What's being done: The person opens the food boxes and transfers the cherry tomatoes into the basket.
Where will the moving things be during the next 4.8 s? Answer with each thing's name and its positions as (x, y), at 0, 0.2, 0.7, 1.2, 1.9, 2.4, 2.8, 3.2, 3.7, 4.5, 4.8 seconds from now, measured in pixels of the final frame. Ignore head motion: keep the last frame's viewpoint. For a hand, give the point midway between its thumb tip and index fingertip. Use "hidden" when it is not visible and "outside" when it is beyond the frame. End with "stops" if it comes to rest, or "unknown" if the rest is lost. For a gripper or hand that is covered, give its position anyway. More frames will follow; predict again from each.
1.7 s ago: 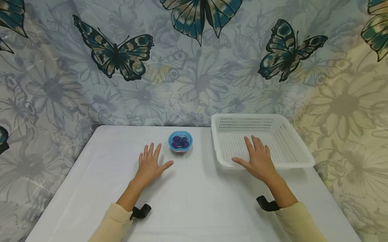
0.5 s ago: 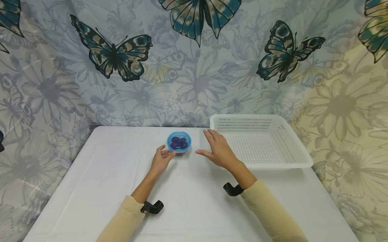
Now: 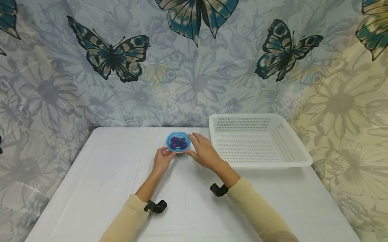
right hand: (192, 143) (188, 145) (188, 150) (189, 150) (189, 150) (188, 148) (186, 148) (181, 148) (187, 145) (189, 142) (190, 143)

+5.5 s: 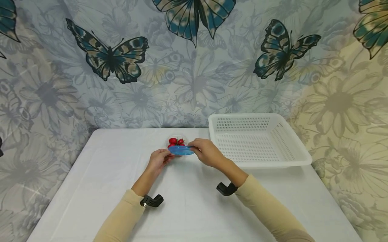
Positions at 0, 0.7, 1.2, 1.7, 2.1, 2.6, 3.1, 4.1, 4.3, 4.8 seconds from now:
blue plastic lid: (181, 150) (185, 159) (187, 168) (189, 176) (190, 184) (193, 191) (196, 183) stops
right hand: (194, 148) (197, 155) (199, 159) (200, 165) (199, 171) (202, 177) (206, 170) (206, 168) (206, 169) (203, 172)

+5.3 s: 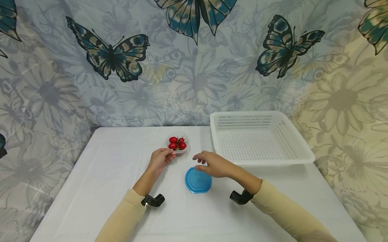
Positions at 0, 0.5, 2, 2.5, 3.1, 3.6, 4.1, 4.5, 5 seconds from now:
red cherry tomato: (182, 145) (182, 145) (182, 145) hidden hidden (181, 146) (181, 143) (184, 138) (191, 129)
right hand: (199, 166) (197, 150) (187, 144) (186, 145) (185, 147) (184, 146) (185, 143) (188, 141) (195, 131)

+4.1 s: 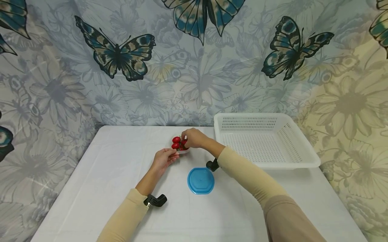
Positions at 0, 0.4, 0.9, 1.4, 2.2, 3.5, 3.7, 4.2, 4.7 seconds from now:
red cherry tomato: (185, 143) (188, 138) (195, 130) (205, 124) (223, 122) (222, 134) stops
right hand: (189, 144) (192, 141) (199, 132) (210, 125) (228, 123) (227, 134) (227, 132) (228, 124) (221, 111)

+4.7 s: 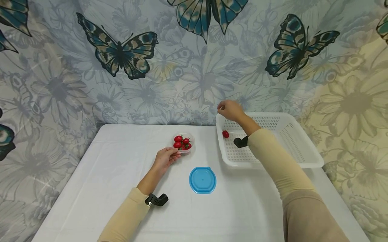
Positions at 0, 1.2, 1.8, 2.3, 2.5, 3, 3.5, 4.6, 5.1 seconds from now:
red cherry tomato: (178, 138) (178, 138) (178, 138) (177, 140) (177, 140) (178, 135) (182, 130) (196, 117) (207, 112)
right hand: (223, 110) (185, 132) (182, 138) (182, 141) (181, 140) (183, 137) (186, 134) (201, 120) (211, 115)

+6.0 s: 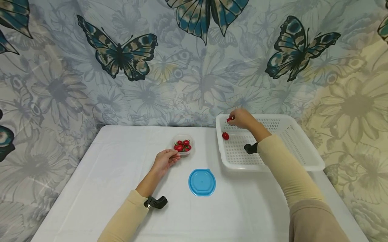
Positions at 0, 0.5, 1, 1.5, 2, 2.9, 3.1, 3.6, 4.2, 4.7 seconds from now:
red cherry tomato: (230, 119) (232, 126) (232, 131) (232, 134) stops
right hand: (235, 122) (238, 129) (238, 133) (237, 136) (238, 133) (221, 119) (213, 121) (195, 128) (183, 140) (183, 148)

